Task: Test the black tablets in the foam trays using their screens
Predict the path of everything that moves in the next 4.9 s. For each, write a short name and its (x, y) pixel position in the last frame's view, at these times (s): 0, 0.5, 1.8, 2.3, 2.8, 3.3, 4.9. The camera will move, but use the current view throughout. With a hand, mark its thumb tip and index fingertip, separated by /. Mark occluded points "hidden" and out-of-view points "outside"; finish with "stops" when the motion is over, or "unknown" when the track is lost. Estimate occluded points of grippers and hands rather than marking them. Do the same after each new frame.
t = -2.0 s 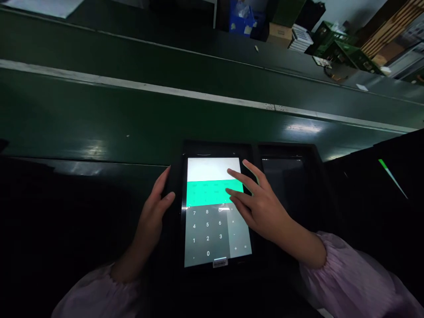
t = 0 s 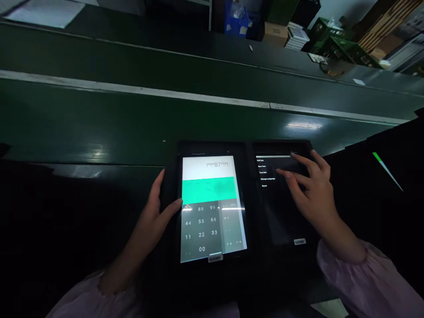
left hand: (178, 191)/(162, 168) (191, 166)/(174, 136) (190, 174)/(166, 136) (188, 161)/(176, 138) (191, 164)/(174, 138) (192, 163)/(172, 138) unknown
right hand: (283, 174)/(273, 172) (292, 172)/(278, 171) (285, 174)/(273, 174) (282, 173)/(271, 167) (285, 176)/(272, 176) (282, 177)/(270, 179) unknown

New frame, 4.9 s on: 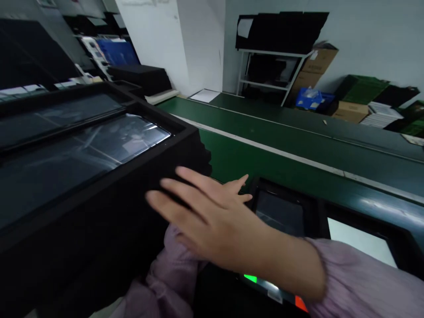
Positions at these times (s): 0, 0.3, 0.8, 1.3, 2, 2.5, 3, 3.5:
black foam tray with two tablets: (70, 140) (70, 140) (302, 245) (311, 273) (311, 273) (311, 273) (293, 265) (324, 277)

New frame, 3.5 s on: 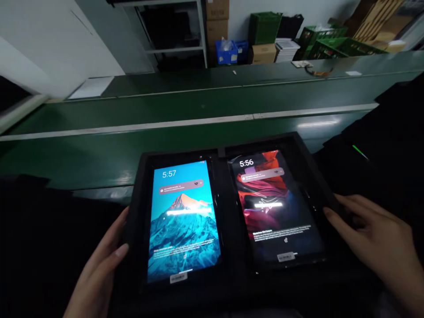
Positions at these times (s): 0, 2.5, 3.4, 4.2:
left hand: (138, 236)/(127, 202) (161, 247)/(151, 208) unknown
right hand: (322, 200)/(317, 201) (264, 241)/(251, 240) (271, 236)/(260, 241) (271, 243)/(255, 242)

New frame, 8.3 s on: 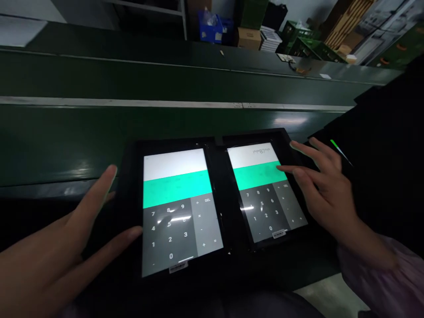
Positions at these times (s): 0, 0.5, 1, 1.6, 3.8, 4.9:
right hand: (289, 174)/(272, 173) (190, 190)/(188, 186) (198, 185)/(191, 186) (185, 201)/(173, 198) (254, 161)/(242, 164) (251, 160)/(242, 160)

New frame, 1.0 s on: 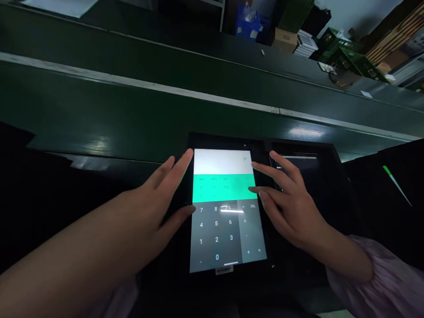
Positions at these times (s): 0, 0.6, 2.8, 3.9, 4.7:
right hand: (258, 193)/(243, 192) (249, 209)/(230, 201) (315, 179)/(297, 179) (307, 177)/(292, 173) (315, 174)/(299, 167)

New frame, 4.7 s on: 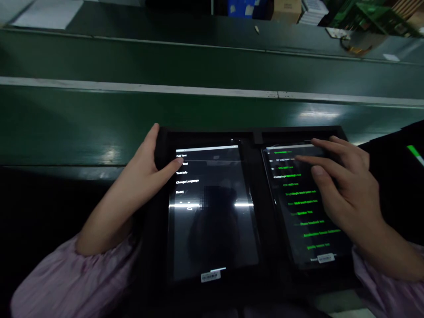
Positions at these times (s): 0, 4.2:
right hand: (313, 167)/(295, 159) outside

